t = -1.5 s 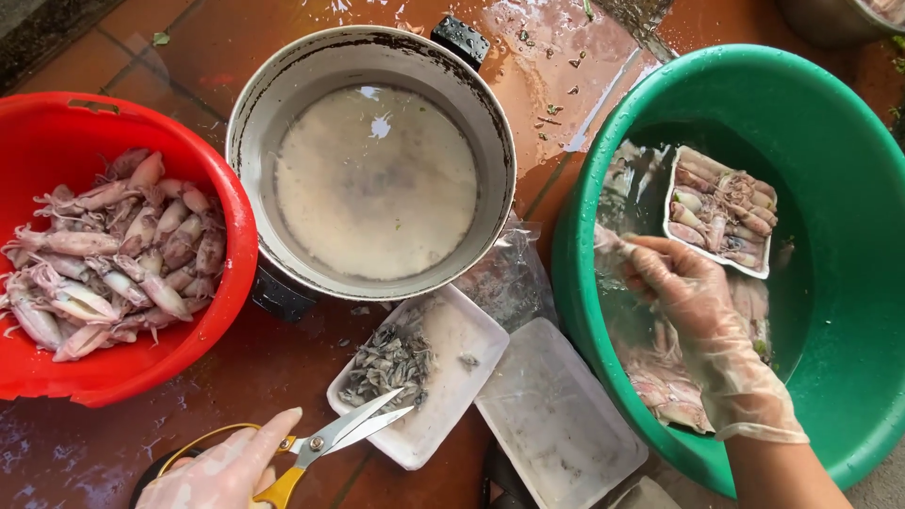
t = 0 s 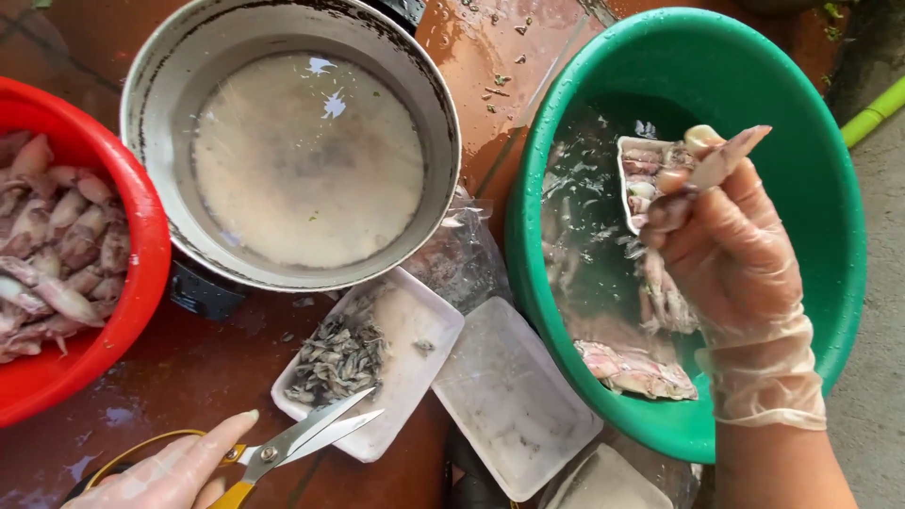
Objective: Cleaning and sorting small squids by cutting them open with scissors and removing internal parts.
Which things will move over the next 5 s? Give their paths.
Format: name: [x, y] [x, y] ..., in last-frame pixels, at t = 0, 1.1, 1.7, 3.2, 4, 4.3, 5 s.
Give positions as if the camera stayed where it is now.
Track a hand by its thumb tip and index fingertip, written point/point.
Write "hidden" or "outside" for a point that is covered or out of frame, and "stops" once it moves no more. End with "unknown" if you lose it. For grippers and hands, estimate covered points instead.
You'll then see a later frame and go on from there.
yellow-handled scissors: [267, 455] [258, 414] [265, 426] [255, 435] [272, 416] [278, 422] [294, 437]
small squid: [721, 160] [356, 314] [360, 331] [349, 349] [353, 340] [356, 359] [355, 417]
left hand: [223, 488]/[244, 406] [203, 474]/[220, 390] [237, 469]/[268, 414] [220, 486]/[244, 435] [208, 506]/[232, 419] [221, 499]/[239, 403] outside/[259, 423]
right hand: [701, 196]/[691, 144] [362, 317]/[345, 302] [367, 342]/[341, 326] [364, 351]/[340, 329] [363, 355]/[352, 318] [354, 375]/[348, 339] [362, 416]/[353, 394]

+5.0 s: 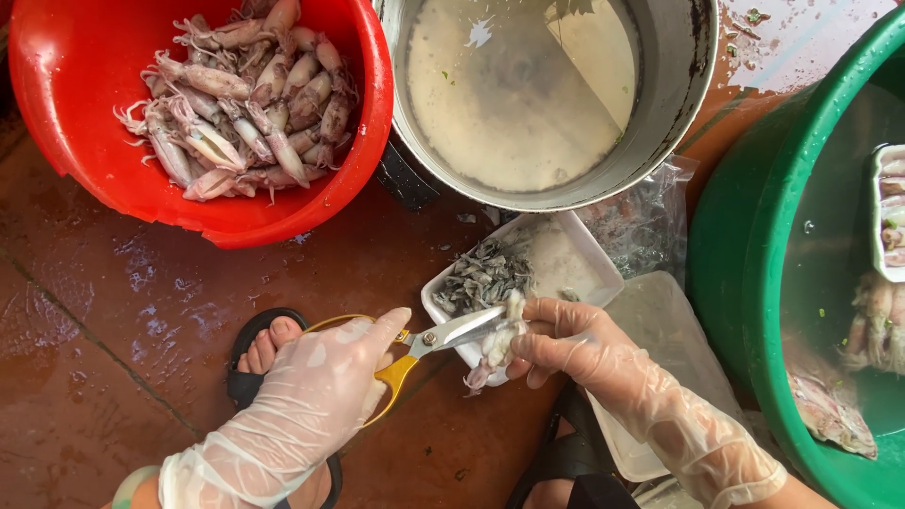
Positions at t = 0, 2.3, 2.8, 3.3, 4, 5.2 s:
yellow-handled scissors: [428, 339] hidden hidden [342, 404] [408, 334] [408, 360]
small squid: hidden hidden hidden hidden [536, 284] [500, 312]

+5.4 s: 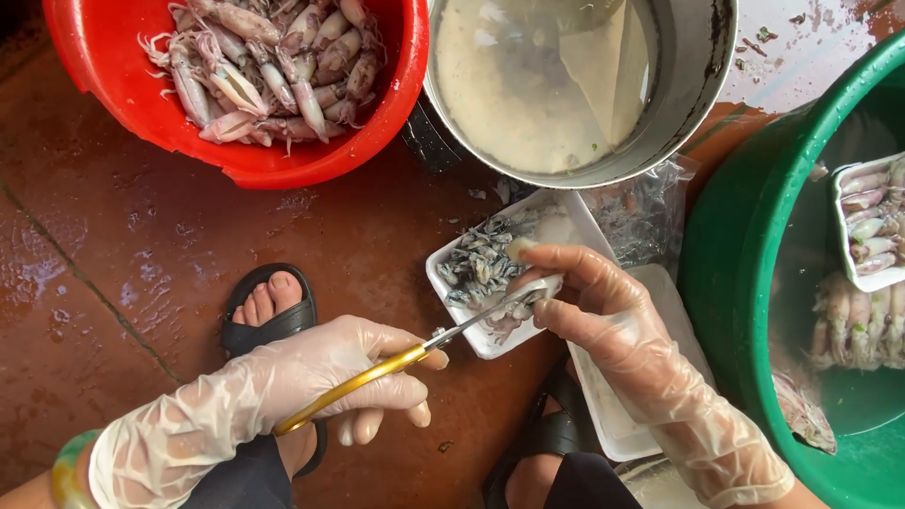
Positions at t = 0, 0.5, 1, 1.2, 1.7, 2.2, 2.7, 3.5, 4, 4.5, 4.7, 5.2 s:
yellow-handled scissors: [438, 336] [430, 314] [442, 313] [441, 312] [437, 317] [414, 285] [368, 302] [481, 303] [446, 287] [461, 307] [468, 313] [446, 327]
small squid: [529, 294] [527, 290] [529, 291] [528, 293] [529, 287] [473, 145] hidden hidden hidden hidden hidden hidden
small squid: hidden hidden hidden hidden hidden hidden hidden [709, 216] [594, 231] [596, 254] [591, 268] [579, 268]
left hand: [420, 390]/[443, 368] [374, 355]/[391, 334] [368, 347]/[382, 335] [370, 351]/[386, 332] [390, 346]/[431, 299] [365, 304]/[388, 259] [372, 307]/[382, 249] [393, 328]/[464, 251] [376, 323]/[422, 263] [431, 345]/[463, 304] [442, 354]/[469, 349] [411, 365]/[437, 330]
right hand: [534, 311]/[521, 254] [552, 296]/[528, 274] [551, 301]/[522, 271] [547, 299]/[523, 267] [530, 310]/[510, 269] [633, 187]/[601, 113] [803, 250]/[800, 231] [745, 220]/[711, 194] [610, 236]/[587, 215] [607, 260]/[586, 241] [599, 288]/[585, 252] [590, 283]/[578, 249]

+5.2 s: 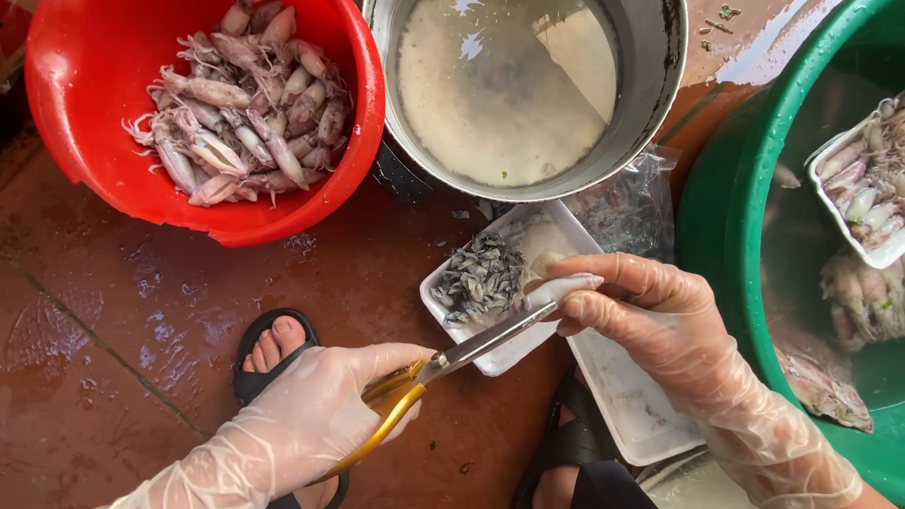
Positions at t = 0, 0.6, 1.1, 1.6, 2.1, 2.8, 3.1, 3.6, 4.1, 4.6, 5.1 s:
yellow-handled scissors: [440, 362] [435, 363] [435, 373] [426, 352] [424, 335] [429, 332] [434, 325] [427, 343] [451, 337] [444, 342] [411, 306]
small squid: [557, 291] [556, 302] [543, 310] [517, 303] [524, 286] [521, 288] [521, 286] [520, 309] [503, 334] [507, 338] [401, 200]
left hand: [408, 406]/[432, 366] [406, 407]/[432, 368] [416, 428]/[426, 422] [391, 401]/[421, 372] [346, 378]/[381, 317] [364, 376]/[390, 311] [387, 356]/[411, 304] [368, 382]/[398, 330] [430, 371]/[443, 332] [396, 378]/[431, 333] [377, 339]/[380, 287]
right hand: [568, 306]/[555, 271] [567, 319]/[553, 282] [538, 336]/[530, 296] [544, 314]/[534, 297] [539, 300]/[526, 280] [529, 292]/[523, 283] [536, 295]/[521, 279] [538, 307]/[525, 301] [535, 321]/[522, 317] [539, 334]/[525, 332] [648, 213]/[619, 115]

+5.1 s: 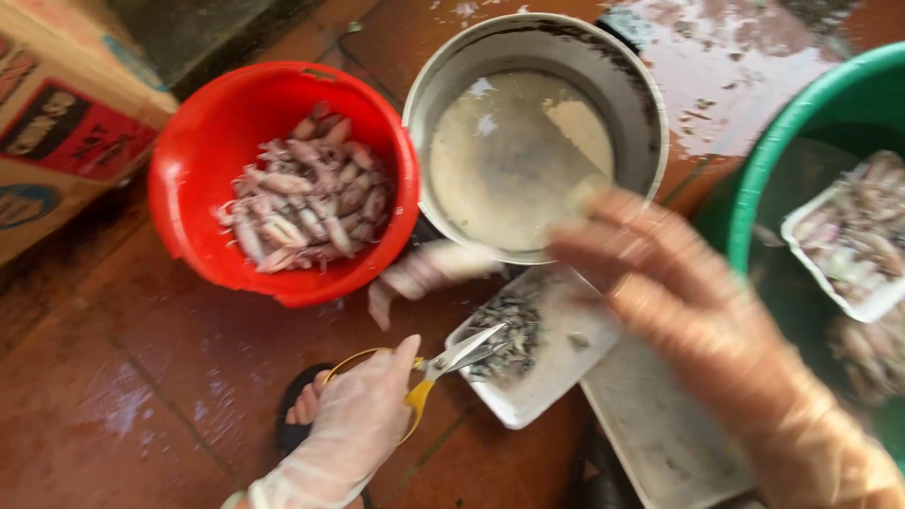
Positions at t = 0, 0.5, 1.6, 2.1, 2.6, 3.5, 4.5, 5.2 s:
yellow-handled scissors: [440, 363] [410, 391] [482, 364] [478, 388] [478, 396] [467, 415] [460, 398] [477, 393]
small squid: [431, 269] [341, 139] stops
small squid: hidden hidden [606, 324] [588, 346] [577, 356] [534, 377] [549, 359] [548, 351]
left hand: [410, 394]/[412, 345] [381, 413]/[400, 355] [430, 388]/[464, 331] [441, 414]/[475, 372] [433, 425]/[472, 391] [452, 464]/[471, 440] [395, 420]/[420, 389] [460, 432]/[478, 402]
right hand: [629, 280]/[604, 205] [734, 333]/[744, 329] [617, 338]/[600, 303] [606, 354]/[584, 323] [583, 373]/[564, 338] [558, 388]/[539, 355] [553, 351]/[550, 346] [565, 349]/[549, 335]

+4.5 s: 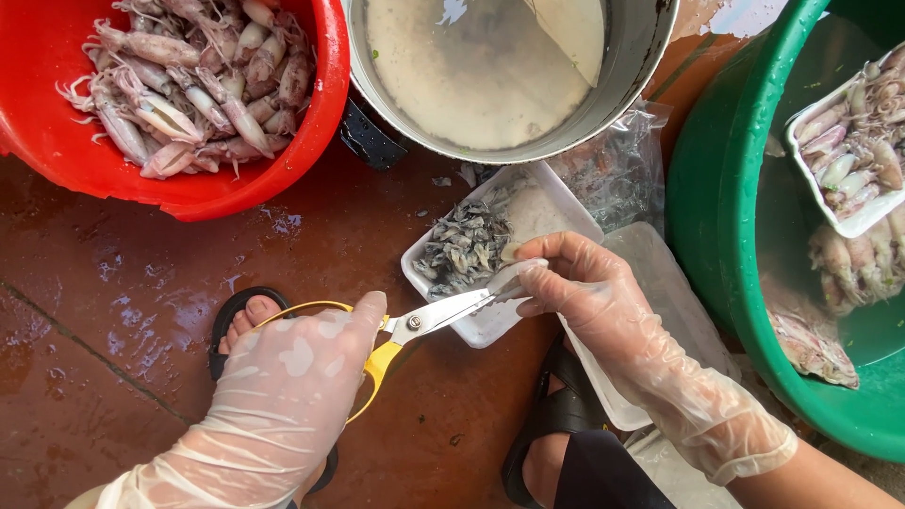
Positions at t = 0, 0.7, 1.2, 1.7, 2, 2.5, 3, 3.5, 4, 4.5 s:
yellow-handled scissors: [413, 324] [431, 319] [401, 306] [386, 325] [379, 334] [388, 308] [388, 319] [409, 315] [403, 302] [407, 313]
small squid: [515, 277] [514, 267] [502, 247] [201, 93] stops
small squid: hidden hidden hidden hidden hidden [716, 194] [553, 250] [549, 227] [523, 232] [493, 261]
left hand: [337, 352]/[366, 316] [411, 363]/[433, 329] [372, 339]/[381, 297] unknown
right hand: [520, 271]/[515, 265] [533, 268]/[516, 252] [540, 252]/[520, 226] [810, 182]/[796, 182] [692, 233]/[706, 230] [746, 204]/[700, 175] [537, 269]/[553, 255] [542, 230]/[533, 203] [543, 233]/[524, 212] [506, 264]/[480, 249]

